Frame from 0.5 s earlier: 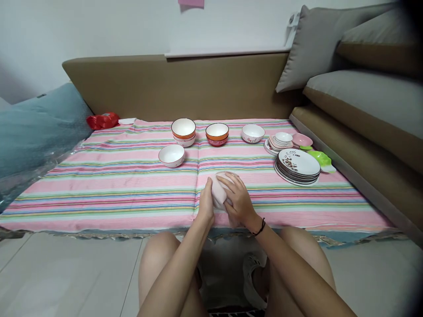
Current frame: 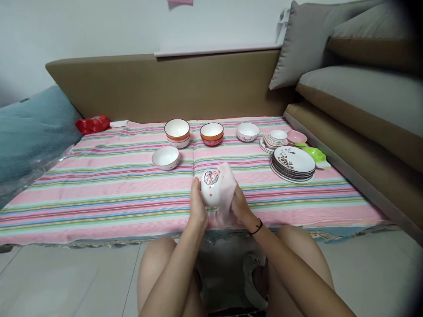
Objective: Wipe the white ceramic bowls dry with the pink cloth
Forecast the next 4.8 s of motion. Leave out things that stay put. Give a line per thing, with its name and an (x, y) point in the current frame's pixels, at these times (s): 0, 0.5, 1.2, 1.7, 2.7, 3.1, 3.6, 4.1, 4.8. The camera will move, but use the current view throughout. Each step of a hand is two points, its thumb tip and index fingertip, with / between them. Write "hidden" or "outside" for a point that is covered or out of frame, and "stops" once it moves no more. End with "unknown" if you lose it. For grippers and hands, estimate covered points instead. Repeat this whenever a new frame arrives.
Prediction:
white ceramic bowl with red floral pattern: (213, 188) (217, 192) (207, 181) (206, 181) (215, 183) (216, 182) (211, 189) (221, 186) (211, 185)
pale pink cloth: (226, 195) (221, 199) (217, 194) (217, 194) (219, 203) (222, 199) (217, 203) (228, 199) (223, 200)
left hand: (198, 175)/(210, 176) (201, 178)/(218, 184) (187, 175)/(202, 179) (187, 175)/(201, 180) (204, 181)/(202, 196) (208, 179)/(206, 193) (205, 183)/(208, 182) (211, 184)/(215, 184) (199, 180)/(205, 173)
right hand: (224, 185)/(221, 170) (226, 179)/(219, 176) (220, 194)/(222, 173) (224, 194)/(222, 177) (225, 188)/(222, 185) (224, 192)/(225, 177) (223, 194)/(220, 177) (233, 186)/(233, 171) (236, 189)/(220, 177)

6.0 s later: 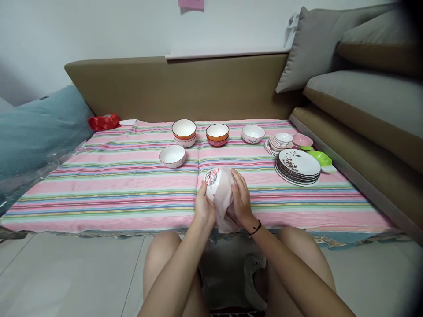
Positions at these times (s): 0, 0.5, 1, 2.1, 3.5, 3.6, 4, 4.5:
white ceramic bowl with red floral pattern: (215, 183) (219, 186) (217, 184) (212, 179) (223, 186) (224, 186) (220, 187) (214, 181)
left hand: (205, 180)/(212, 175) (213, 181)/(220, 177) (207, 180)/(214, 175) (199, 178)/(206, 170) (218, 180)/(220, 179) (218, 179)/(221, 178) (212, 181)/(220, 178) (204, 178)/(212, 171)
right hand: (233, 185)/(230, 171) (233, 182)/(229, 173) (229, 186)/(223, 179) (224, 196)/(221, 179) (238, 187)/(236, 168) (241, 183)/(236, 167) (240, 181)/(245, 169) (233, 189)/(226, 179)

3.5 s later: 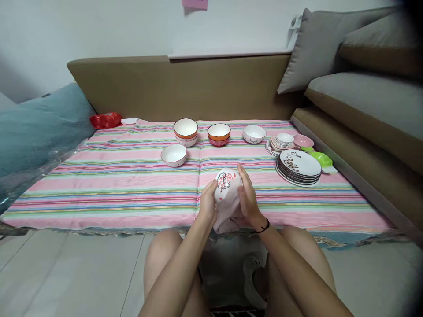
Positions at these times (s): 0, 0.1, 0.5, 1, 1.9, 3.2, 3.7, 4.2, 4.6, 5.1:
white ceramic bowl with red floral pattern: (225, 185) (226, 185) (222, 186) (216, 180) (212, 178) (215, 179) (218, 185) (229, 190) stops
pale pink cloth: (228, 205) (229, 204) (231, 203) (226, 200) (223, 198) (226, 197) (226, 198) (230, 209) (237, 207) (245, 209)
left hand: (220, 179)/(222, 178) (220, 178)/(223, 177) (214, 180)/(222, 177) (206, 177)/(213, 170) (200, 174)/(208, 169) (203, 174)/(208, 168) (210, 178)/(214, 176) (225, 185)/(224, 191) (231, 190)/(226, 201) (225, 186)/(225, 184)
right hand: (240, 186)/(238, 167) (243, 182)/(238, 167) (242, 181)/(247, 168) (235, 188)/(228, 178) (225, 201)/(224, 180) (223, 202)/(229, 177) (222, 202)/(233, 176) (238, 190)/(236, 174) (243, 179)/(237, 181) (246, 173)/(235, 176)

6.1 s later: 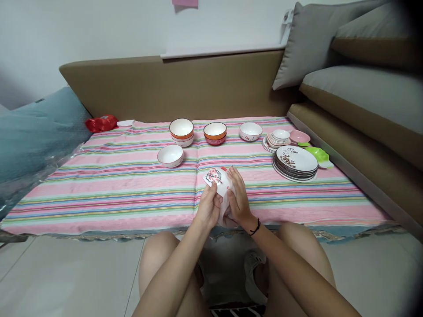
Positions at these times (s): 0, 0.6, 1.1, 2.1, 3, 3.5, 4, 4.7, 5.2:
white ceramic bowl with red floral pattern: (217, 183) (222, 191) (220, 191) (220, 187) (212, 182) (209, 187) (196, 187) (229, 178) (257, 127)
pale pink cloth: (228, 203) (226, 214) (228, 213) (227, 210) (241, 186) (347, 151) (253, 186) (258, 189) (258, 189)
left hand: (218, 180)/(218, 179) (236, 196)/(228, 207) (245, 213)/(228, 213) (227, 186)/(217, 200) (214, 179)/(213, 192) (211, 181)/(213, 193) (218, 188)/(214, 200) (207, 181)/(208, 170) (211, 185)/(204, 176)
right hand: (230, 190)/(227, 172) (224, 193)/(215, 181) (228, 185)/(218, 178) (226, 182)/(222, 174) (261, 167)/(247, 161) (407, 149)/(418, 118) (234, 175)/(230, 175) (237, 182)/(235, 188) (263, 135)/(261, 133)

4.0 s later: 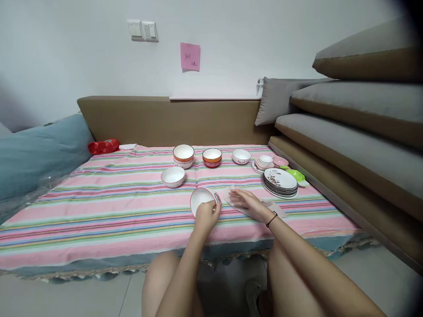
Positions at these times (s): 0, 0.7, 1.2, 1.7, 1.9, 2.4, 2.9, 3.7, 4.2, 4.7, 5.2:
white ceramic bowl with red floral pattern: (204, 202) (230, 195) (250, 154) (243, 148) (242, 150) stops
left hand: (222, 203)/(219, 214) (212, 197)/(212, 188) (212, 204)/(205, 196) (209, 207)/(204, 198) stops
right hand: (235, 192)/(231, 192) (237, 200)/(236, 205) (255, 159)/(253, 158) (246, 151)/(245, 151) (244, 152)/(242, 154) (245, 153)/(243, 156) (244, 155)/(242, 158) (244, 157)/(241, 158) (247, 173)/(249, 168) (296, 235)/(296, 237) (309, 301)/(297, 282)

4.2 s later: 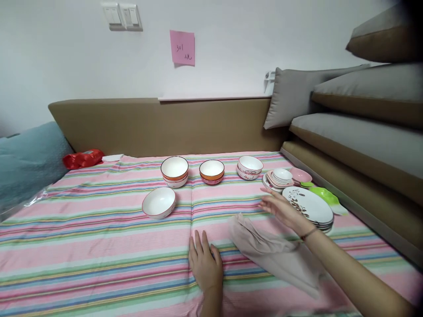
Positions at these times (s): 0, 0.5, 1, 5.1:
left hand: (210, 245)/(204, 231) (208, 245)/(207, 231) outside/(192, 299) outside
right hand: (262, 197)/(262, 189) outside outside outside

